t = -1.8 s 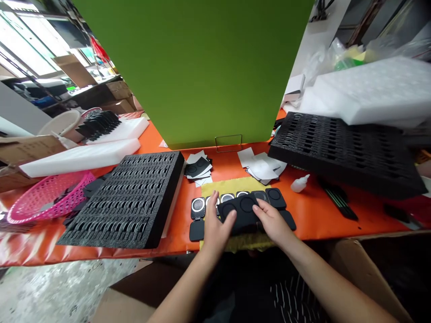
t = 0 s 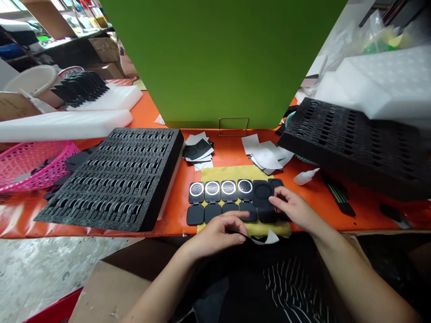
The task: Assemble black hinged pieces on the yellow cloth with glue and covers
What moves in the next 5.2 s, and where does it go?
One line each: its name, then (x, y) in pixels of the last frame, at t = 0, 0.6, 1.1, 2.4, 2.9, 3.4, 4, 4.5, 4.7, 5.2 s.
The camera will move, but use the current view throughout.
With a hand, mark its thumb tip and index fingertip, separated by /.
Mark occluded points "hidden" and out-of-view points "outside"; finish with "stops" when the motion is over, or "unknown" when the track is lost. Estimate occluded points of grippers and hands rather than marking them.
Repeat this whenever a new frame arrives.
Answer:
black square cover: (263, 191) (245, 188) stops
black square cover: (246, 235) (253, 236) (253, 235) (253, 236) (254, 236) (251, 222) (254, 210) (275, 175) (273, 187) (287, 177)
white backing sheet: (267, 238) (264, 236) (264, 236) (263, 236) (264, 236) (254, 231) (256, 200) (277, 180) (268, 184) (265, 177)
left hand: (247, 239)/(249, 237) (256, 226)/(255, 224) (255, 226)/(253, 224) (254, 226)/(253, 222) (254, 227)/(254, 221) (246, 207)/(246, 211) (251, 196)/(255, 197) (264, 170)/(269, 168) (275, 181)/(269, 177) (267, 173)/(262, 174)
right hand: (268, 199)/(272, 202) (252, 189)/(257, 192) (252, 189)/(256, 192) (251, 189)/(254, 193) (247, 182)/(254, 182) (259, 212)/(252, 205) (267, 207)/(262, 199) (307, 183)/(299, 178) (281, 185)/(274, 180) (294, 183)/(292, 184)

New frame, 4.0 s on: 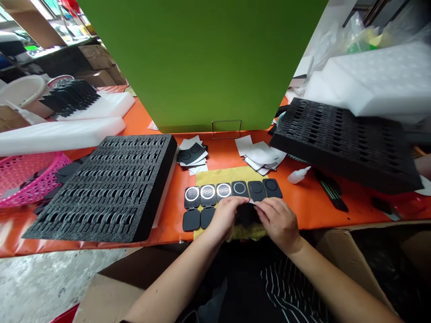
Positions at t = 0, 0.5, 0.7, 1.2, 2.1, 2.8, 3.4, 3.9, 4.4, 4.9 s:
black square cover: (246, 214) (263, 178) (259, 191) (272, 180) (272, 182) (292, 186) (284, 185) (243, 181) (225, 194) (223, 194)
white backing sheet: (250, 203) (270, 182) (260, 186) (257, 179) (232, 159) (259, 152) (258, 152) (254, 153) stops
left hand: (244, 199)/(249, 200) (256, 172)/(261, 170) (267, 183)/(261, 180) (259, 176)/(255, 176) (227, 169)/(234, 156) (261, 156)/(261, 155) (264, 166)/(264, 161) (219, 220)/(225, 213) (228, 227)/(232, 215) (228, 227)/(231, 215)
right hand: (261, 209)/(256, 202) (298, 183)/(291, 178) (273, 186)/(267, 181) (286, 184)/(284, 185) (279, 188)/(279, 185) (301, 191)/(300, 189) (293, 191)/(291, 190) (246, 186)/(248, 187) (229, 194)/(232, 194) (228, 194)/(231, 195)

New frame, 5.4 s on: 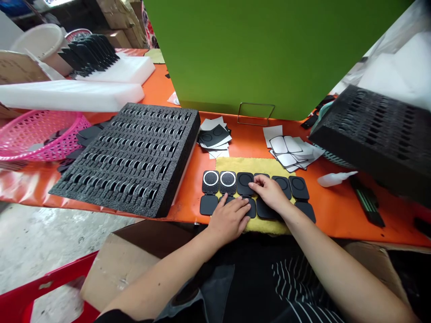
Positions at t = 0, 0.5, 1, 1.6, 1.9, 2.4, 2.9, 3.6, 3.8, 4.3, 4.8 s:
black square cover: (220, 133) (220, 133) (220, 133) (216, 131) (217, 133) (219, 135) (235, 194) (267, 226) (256, 217) (231, 182) (227, 183)
black square cover: (207, 137) (207, 137) (207, 137) (203, 137) (204, 138) (207, 142) (219, 189) (250, 246) (234, 237) hidden hidden
white backing sheet: hidden hidden hidden hidden hidden hidden (227, 184) (275, 257) (262, 252) (247, 230) (244, 226)
left hand: (249, 218)/(253, 207) (249, 218)/(253, 207) (248, 218)/(253, 208) (242, 223)/(250, 212) (236, 212)/(241, 201) (213, 182)/(213, 173) (228, 185)/(228, 178) (257, 245)/(261, 238) (244, 240)/(250, 235) (240, 228)/(245, 224) (238, 221)/(243, 216)
right hand: (251, 184)/(253, 186) (251, 184)/(253, 186) (247, 178)/(254, 178) (204, 145)/(210, 138) (205, 148)/(211, 140) (213, 143)/(214, 145) (238, 190)/(230, 179) (276, 219)/(269, 213) (261, 215)/(257, 209) (237, 183)/(242, 185) (233, 184)/(237, 186)

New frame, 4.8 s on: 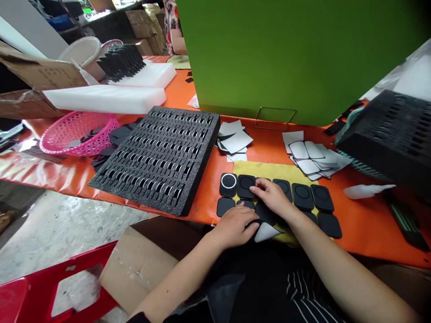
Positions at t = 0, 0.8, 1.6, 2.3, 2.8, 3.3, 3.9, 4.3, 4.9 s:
black square cover: hidden hidden hidden (247, 210) (259, 215) (423, 195) (366, 185) (288, 140) (310, 181)
white backing sheet: (265, 232) (266, 232) (265, 232) (263, 212) (263, 212) (300, 161) (320, 158) stops
black hinged piece: (227, 196) (227, 196) (227, 196) (227, 196) (227, 196) (227, 196) (238, 194) (231, 196) (225, 197)
left hand: (258, 226)/(264, 221) (259, 226)/(263, 221) (259, 225)/(262, 222) (254, 212)/(255, 210) (267, 212)/(268, 215) (294, 160)/(296, 163) (246, 185)/(242, 176) (233, 202)/(222, 185) (230, 196)/(224, 188)
right hand: (252, 188)/(257, 191) (252, 188)/(255, 191) (251, 188)/(253, 190) (277, 192)/(270, 189) (271, 218)/(262, 205) outside (370, 203)/(379, 190) (299, 167)/(293, 149) (315, 200)/(319, 183)

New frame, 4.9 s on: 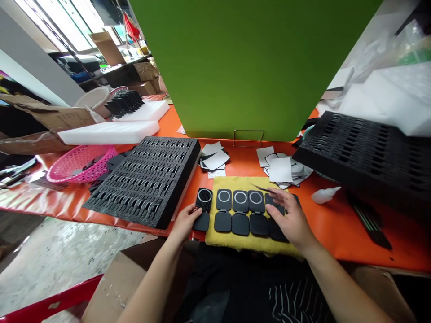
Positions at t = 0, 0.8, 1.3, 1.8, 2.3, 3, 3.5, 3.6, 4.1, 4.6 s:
black square cover: (263, 189) (253, 210) (253, 209) (253, 210) (253, 210) (253, 210) (252, 213) (251, 218) (226, 193) (207, 190)
black hinged piece: (203, 210) (251, 228) (252, 227) (252, 228) (253, 228) (253, 228) (251, 230) (253, 237) (229, 208) (205, 201)
left hand: (205, 208)/(203, 203) (254, 235)/(249, 213) (256, 237)/(251, 213) (256, 238)/(252, 214) (258, 238)/(252, 213) (260, 237)/(253, 213) (258, 235)/(252, 215) (257, 234)/(254, 217) (223, 207)/(238, 204) (209, 206)/(203, 195)
right hand: (271, 206)/(273, 190) (257, 210)/(262, 198) (257, 210)/(262, 198) (257, 210)/(261, 198) (257, 211)/(261, 200) (257, 212)/(259, 201) (259, 202)/(256, 206) (260, 202)/(258, 212) (244, 236)/(237, 224) (244, 234)/(237, 221)

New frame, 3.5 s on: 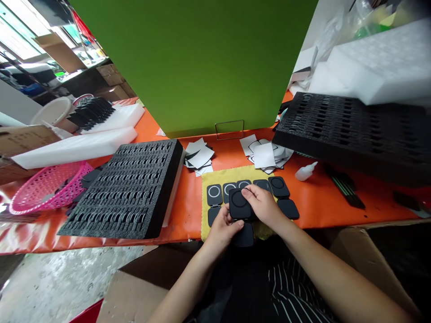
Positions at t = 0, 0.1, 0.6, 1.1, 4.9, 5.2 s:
black square cover: (240, 203) (240, 208) (212, 189) (195, 190) stops
black hinged piece: (241, 220) (244, 226) (215, 203) (192, 201) (195, 196) (195, 196)
small clear plastic container: hidden hidden hidden hidden (178, 247) (233, 151)
left hand: (246, 223)/(240, 205) (245, 222)/(242, 206) (209, 203)/(224, 197) (198, 205)/(190, 195) (180, 234)/(184, 224) (231, 155)/(232, 148)
right hand: (244, 191)/(243, 196) (245, 191)/(245, 201) (234, 227)/(224, 217) (234, 225)/(226, 214) (209, 217)/(205, 221) (265, 189)/(258, 192)

